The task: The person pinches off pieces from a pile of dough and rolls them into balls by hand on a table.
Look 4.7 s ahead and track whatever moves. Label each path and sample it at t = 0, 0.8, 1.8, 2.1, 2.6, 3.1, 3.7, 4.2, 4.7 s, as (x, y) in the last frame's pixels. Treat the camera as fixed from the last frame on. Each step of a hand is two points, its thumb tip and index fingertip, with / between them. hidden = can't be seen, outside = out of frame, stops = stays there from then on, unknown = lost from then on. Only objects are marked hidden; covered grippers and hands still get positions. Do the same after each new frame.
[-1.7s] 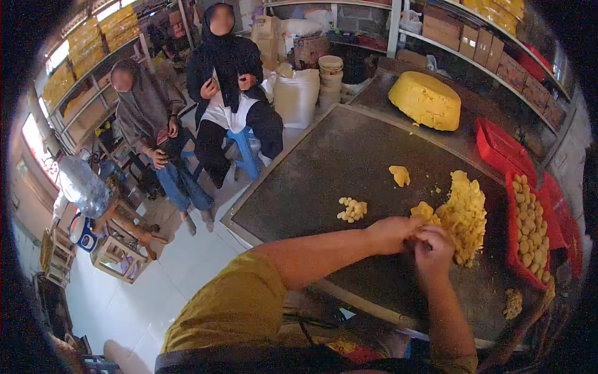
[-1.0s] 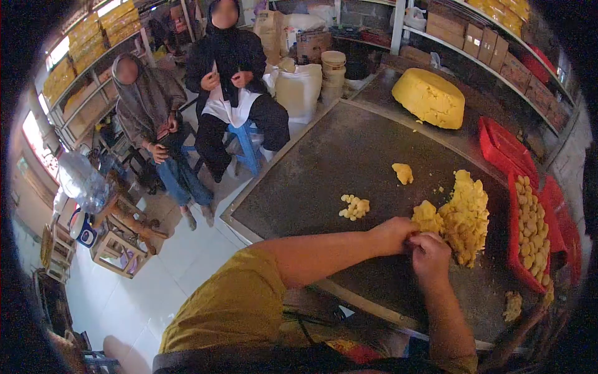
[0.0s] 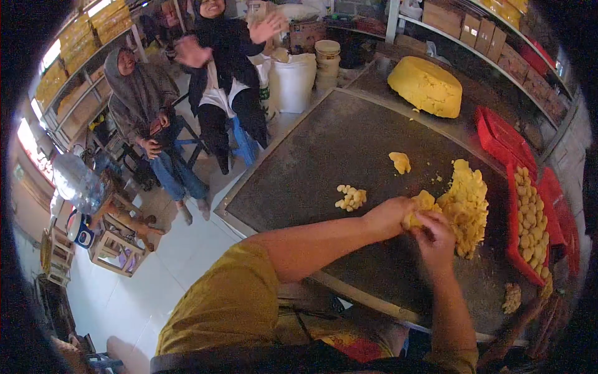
yellow dough ball: (412, 220) (406, 223) (407, 218) (405, 219) (405, 223) (405, 220) hidden hidden (410, 234)
left hand: (410, 224)/(414, 213) (405, 230)/(410, 219) (412, 230)/(411, 216) (411, 229)/(409, 218) (416, 190)/(428, 207) (407, 181)/(417, 204) (423, 204)/(424, 211) (414, 253)/(425, 231) (400, 184)/(399, 181)
right hand: (421, 229)/(419, 221) (415, 229)/(416, 222) (405, 229)/(413, 221) (400, 230)/(406, 221) (412, 222)/(413, 215) (411, 227)/(411, 220) (424, 225)/(431, 211) (455, 212)/(455, 205) (411, 249)/(415, 234)

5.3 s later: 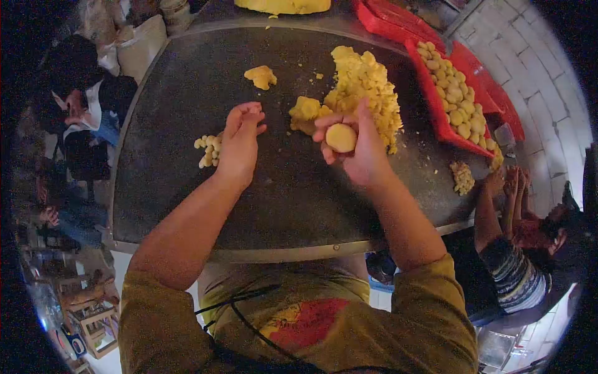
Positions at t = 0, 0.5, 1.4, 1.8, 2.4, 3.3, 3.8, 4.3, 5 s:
yellow dough ball: (340, 137) (352, 131) (369, 128) (452, 138) hidden hidden hidden hidden hidden
right hand: (356, 99)/(324, 124) (365, 96)/(338, 121) (370, 97)/(356, 114) (454, 134)/(450, 130) (429, 104)/(428, 93) (335, 108)/(330, 94) (330, 133)/(326, 117) (326, 100)/(316, 103) (270, 194)/(253, 179)

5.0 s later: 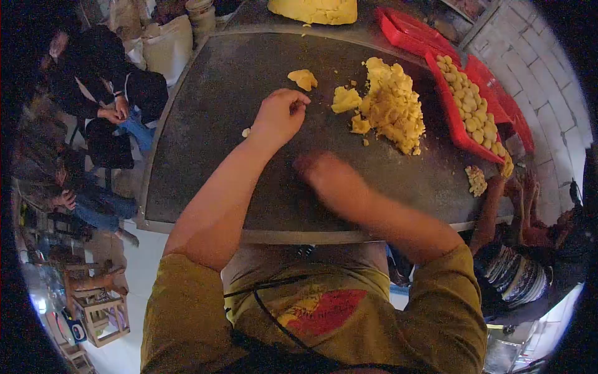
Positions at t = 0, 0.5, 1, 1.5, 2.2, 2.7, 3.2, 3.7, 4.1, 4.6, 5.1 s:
yellow dough ball: hidden hidden (360, 126) (381, 127) (385, 121) (377, 128) (368, 137) (357, 147) (368, 126) (342, 130) (340, 131)
small pale filling ball: hidden hidden hidden hidden hidden hidden hidden (324, 153) (332, 126) hidden hidden
left hand: (303, 107)/(305, 100) (304, 108)/(307, 103) (305, 112)/(306, 105) (323, 175)/(313, 167) (364, 162)/(371, 135) (353, 159)/(356, 134) (326, 104)/(325, 94) (340, 142)/(336, 138) (339, 131)/(336, 128) (331, 136)/(330, 128) (340, 144)/(338, 127)
right hand: (316, 181)/(301, 167) (377, 140)/(371, 133) (364, 109)/(350, 113) (380, 102)/(373, 117) (383, 106)/(379, 108) (395, 97)/(389, 126) (327, 195)/(326, 183) (338, 151)/(339, 143) (361, 127)/(366, 118) (351, 135)/(352, 125) (348, 139)/(343, 132)

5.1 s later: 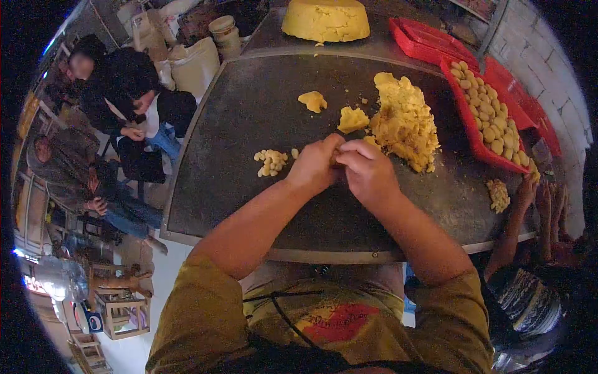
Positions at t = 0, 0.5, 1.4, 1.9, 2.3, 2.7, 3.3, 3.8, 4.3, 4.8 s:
left hand: (344, 166)/(340, 149) (346, 160)/(344, 147) (334, 168)/(343, 157) (340, 165)/(340, 153) (344, 166)/(348, 152) (342, 167)/(346, 155) (347, 165)/(344, 154) (351, 165)/(346, 135) (350, 164)/(350, 148) (341, 161)/(340, 148)
right hand: (345, 162)/(339, 155) (347, 159)/(343, 145) (343, 169)/(335, 158) (349, 159)/(342, 149) (352, 164)/(344, 154) (347, 165)/(349, 155) (335, 167)/(341, 156) (351, 159)/(351, 144) (358, 159)/(358, 146) (346, 161)/(345, 150)

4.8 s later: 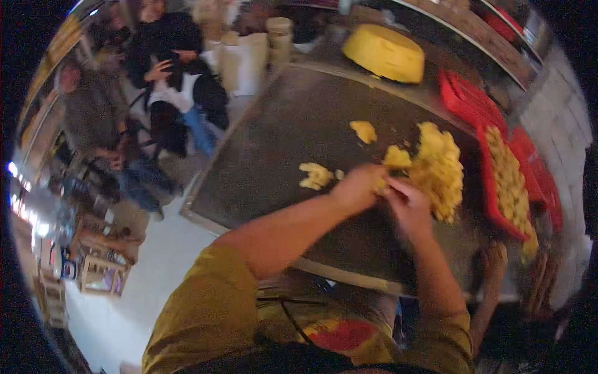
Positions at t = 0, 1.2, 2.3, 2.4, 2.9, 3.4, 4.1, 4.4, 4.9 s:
yellow dough ball: (380, 187) (376, 186) (378, 200) (376, 202) (390, 180) (388, 191) (384, 206) (386, 204) (415, 203)
left hand: (379, 193)/(382, 181) (381, 200)/(381, 190) (382, 162)/(392, 180) (380, 159)/(389, 179) (388, 161)/(389, 168) (399, 191)/(395, 186) (371, 165)/(370, 157) (371, 163)/(372, 152) (371, 158)/(372, 150)
right hand: (387, 195)/(388, 185) (373, 201)/(382, 193) (383, 196)/(382, 185) (381, 197)/(381, 186) (400, 186)/(400, 178) (415, 177)/(422, 160) (386, 225)/(390, 208) (386, 218)/(389, 200) (430, 176)/(406, 190)

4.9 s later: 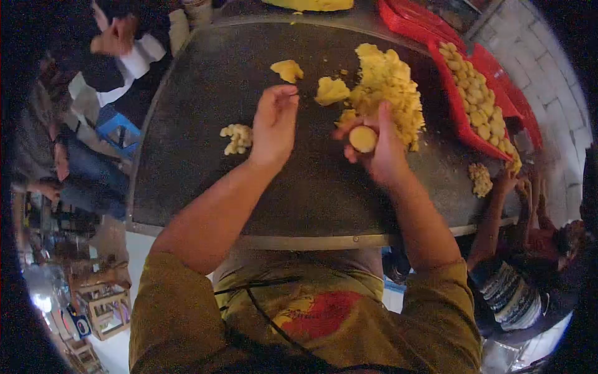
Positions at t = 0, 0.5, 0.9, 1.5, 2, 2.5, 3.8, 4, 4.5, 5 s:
yellow dough ball: (363, 139) (370, 132) (383, 134) hidden hidden hidden hidden hidden hidden hidden
left hand: (294, 99)/(293, 90) (294, 102)/(295, 91) (295, 103)/(295, 94) (300, 107)/(302, 97) (297, 108)/(295, 96) (287, 137)/(276, 124) (310, 122)/(309, 111) (311, 126)/(309, 112) (313, 124)/(313, 118) (317, 122)/(315, 112)
right hand: (374, 103)/(347, 126) (382, 101)/(359, 123) (384, 106)/(371, 121) (491, 84)/(497, 88) (424, 86)/(419, 78) (339, 84)/(334, 78) (357, 84)/(354, 76) (352, 75)/(352, 62) (384, 103)/(385, 90) (378, 85)/(380, 81)

